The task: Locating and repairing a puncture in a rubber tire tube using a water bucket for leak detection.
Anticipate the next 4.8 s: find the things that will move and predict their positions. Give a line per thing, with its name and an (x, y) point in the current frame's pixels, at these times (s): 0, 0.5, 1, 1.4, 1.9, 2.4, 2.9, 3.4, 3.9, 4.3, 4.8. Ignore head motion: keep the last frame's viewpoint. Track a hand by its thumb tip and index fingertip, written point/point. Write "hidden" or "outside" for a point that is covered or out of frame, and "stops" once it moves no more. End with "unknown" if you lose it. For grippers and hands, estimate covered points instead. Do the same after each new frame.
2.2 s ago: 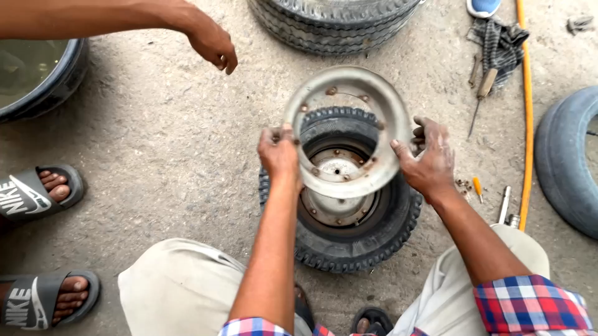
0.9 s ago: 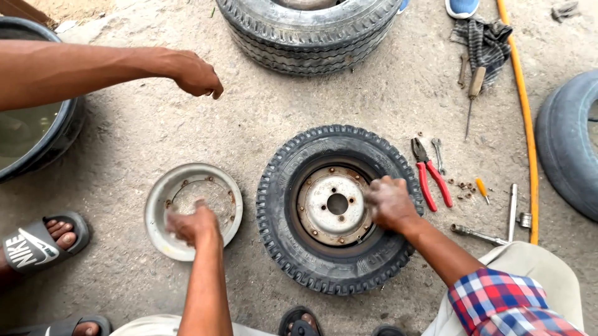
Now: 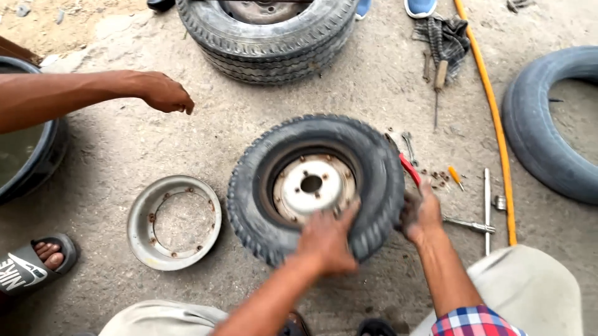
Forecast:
small black treaded tire: (316, 189) (260, 193) (269, 222) (279, 218) (275, 197) (262, 198) (258, 205) (282, 211) (264, 221) (257, 210) (261, 203)
rusty wheel hub with studs: (313, 187) (283, 175) (268, 201) (274, 210) (276, 189) (266, 188) (284, 178) (104, 177) (78, 235) (116, 255) (116, 255)
left hand: (354, 273)/(356, 198) (194, 188)/(221, 174) (188, 268)/(209, 254) (273, 216)/(246, 206) (334, 221)/(299, 176) (326, 218)/(287, 169) (321, 229)/(309, 172) (91, 156)/(130, 152) (36, 269)/(63, 253) (66, 264)/(90, 269) (52, 250)/(60, 251)
right hand: (430, 179)/(394, 192) (351, 200)/(349, 206) (332, 196)/(350, 184) (340, 190)/(360, 173) (329, 203)/(361, 176) (321, 201)/(353, 171) (323, 221)/(343, 189) (323, 223)/(352, 210) (306, 233)/(334, 218) (262, 245)/(271, 208) (228, 274)/(232, 206)

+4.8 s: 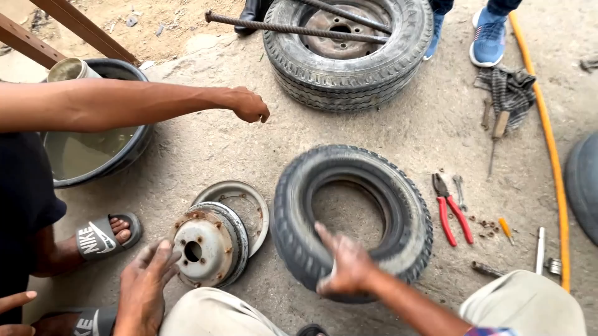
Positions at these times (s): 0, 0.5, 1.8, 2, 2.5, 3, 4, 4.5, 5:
small black treaded tire: (352, 222) (425, 216) (386, 200) (405, 216) (406, 219) (414, 220) (414, 219) (422, 217) (422, 217)
deflated gray inner tube: hidden hidden hidden hidden hidden hidden hidden (393, 230) (389, 242)
left hand: (166, 245)/(165, 245) (336, 205)/(325, 203) (383, 200)/(323, 156) (399, 236)/(358, 166) (442, 247)/(375, 158) (456, 208)/(389, 137) (442, 208)/(385, 146) (440, 201)/(383, 146) (430, 191)/(377, 146)
right hand: (319, 291)/(320, 221) (526, 212)/(482, 205) (436, 260)/(425, 260) (431, 212)/(395, 208) (449, 214)/(413, 201) (439, 208)/(421, 205) (386, 221)/(364, 217) (407, 193)/(393, 189) (414, 259)/(414, 247)

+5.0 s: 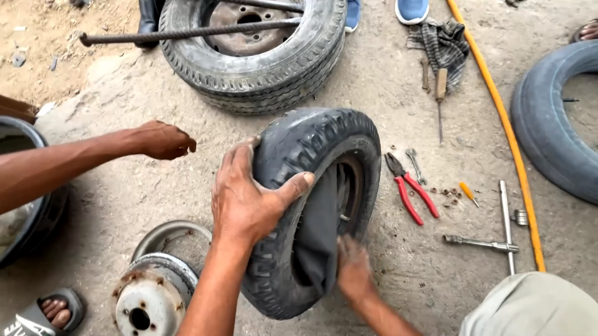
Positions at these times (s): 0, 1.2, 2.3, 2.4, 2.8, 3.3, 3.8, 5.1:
small black treaded tire: (311, 210) (303, 215) (297, 234) (284, 247) (301, 243) stops
deflated gray inner tube: (319, 233) (326, 252) (360, 106) (292, 160) (301, 223) (302, 210) (311, 227) (319, 213)
left hand: (308, 182)/(252, 144) (306, 170)/(254, 141) (128, 150)/(149, 163) (122, 155)/(148, 166) (226, 234)/(224, 237) (216, 218)/(211, 213) (244, 236)/(239, 238) (275, 247)/(245, 244)
right hand: (344, 245)/(343, 232) (351, 267)/(343, 261) (347, 90)/(359, 65) (292, 171)/(293, 138) (371, 176)/(384, 161) (378, 171)/(377, 167) (372, 202)/(386, 194) (364, 172)/(367, 169)

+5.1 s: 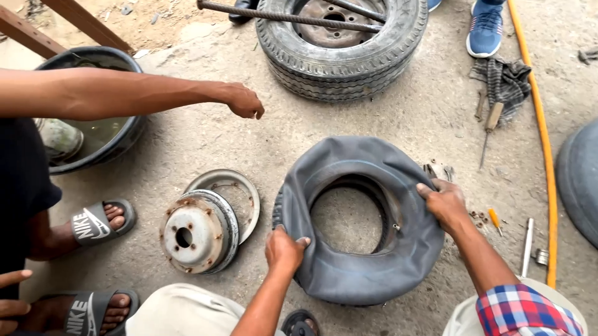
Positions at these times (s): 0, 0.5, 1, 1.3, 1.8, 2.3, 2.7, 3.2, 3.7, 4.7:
deflated gray inner tube: (360, 219) (340, 228) (322, 205) (322, 203) (351, 233) (351, 190) (307, 187) (307, 182) (308, 187) (328, 195)
small orange valve tool: (495, 220) (495, 220) (495, 220) (495, 220) (495, 220) (495, 220) (495, 220) (511, 152) (491, 166) (273, 217)
left hand: (308, 242)/(281, 231) (285, 163)/(267, 157) (258, 166)/(250, 171) (270, 149)/(250, 151) (297, 168)/(283, 173) (314, 147)/(299, 138) (321, 229)/(318, 219) (322, 226)/(321, 219) (322, 224)/(319, 220) (330, 230)/(326, 226)
right hand: (417, 188)/(420, 186) (409, 255)/(426, 251) (396, 161)/(392, 160) (392, 173)/(409, 170) (418, 179)/(416, 183) (438, 144)/(452, 143) (497, 170)/(503, 163) (505, 173)/(511, 168) (497, 190)/(497, 183) (334, 222)/(330, 215)

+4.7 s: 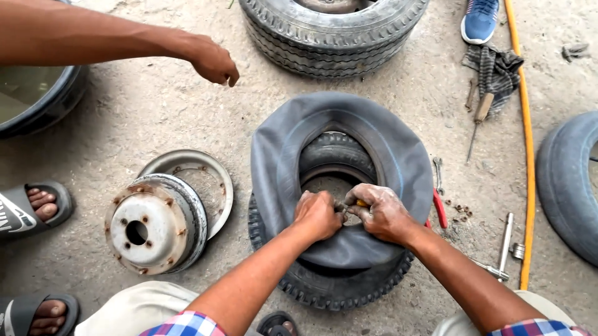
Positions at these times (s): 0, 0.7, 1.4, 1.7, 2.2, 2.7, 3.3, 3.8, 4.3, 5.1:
deflated gray inner tube: (341, 177) (341, 182) (339, 182) (331, 183) (336, 178) (325, 184) (324, 186) (321, 192) (324, 191) (328, 194)
small orange valve tool: (360, 203) (341, 182) (349, 193) (345, 193) (359, 194) (359, 202) (359, 208) (349, 205) (341, 202) (340, 206)
left hand: (343, 217)/(335, 213) (348, 218)/(345, 207) (348, 218)/(345, 210) (345, 216)/(339, 209) (345, 211)/(340, 204) (341, 212)/(337, 206) (333, 217)/(328, 207) (334, 224)/(328, 217) (334, 223)/(327, 213) (334, 229)/(329, 223)
right hand: (354, 210)/(350, 201) (366, 188)/(365, 175) (350, 199)/(352, 182) (339, 198)/(338, 175) (349, 188)/(341, 167) (335, 192)/(330, 175) (338, 198)/(326, 179) (329, 200)/(324, 179) (331, 200)/(324, 181) (336, 201)/(327, 189)

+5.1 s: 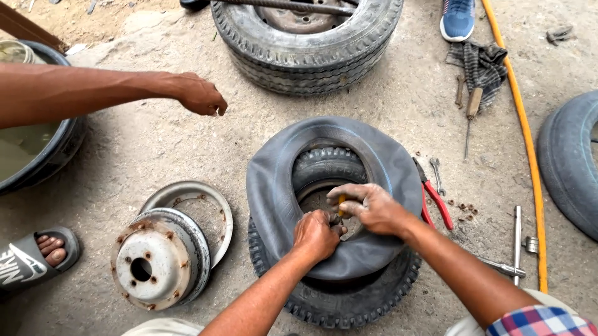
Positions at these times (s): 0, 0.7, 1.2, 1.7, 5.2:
deflated gray inner tube: (334, 196) (331, 195) (321, 189) (313, 220) hidden
small orange valve tool: (341, 204) (344, 198) (433, 186) (421, 217) hidden
left hand: (344, 229)/(339, 224) (342, 226)/(334, 222) (332, 223)/(329, 220) (301, 297)/(276, 278) unknown
right hand: (341, 202)/(331, 192) (337, 200)/(345, 193) (431, 175)/(437, 166) (314, 253)/(314, 251) unknown

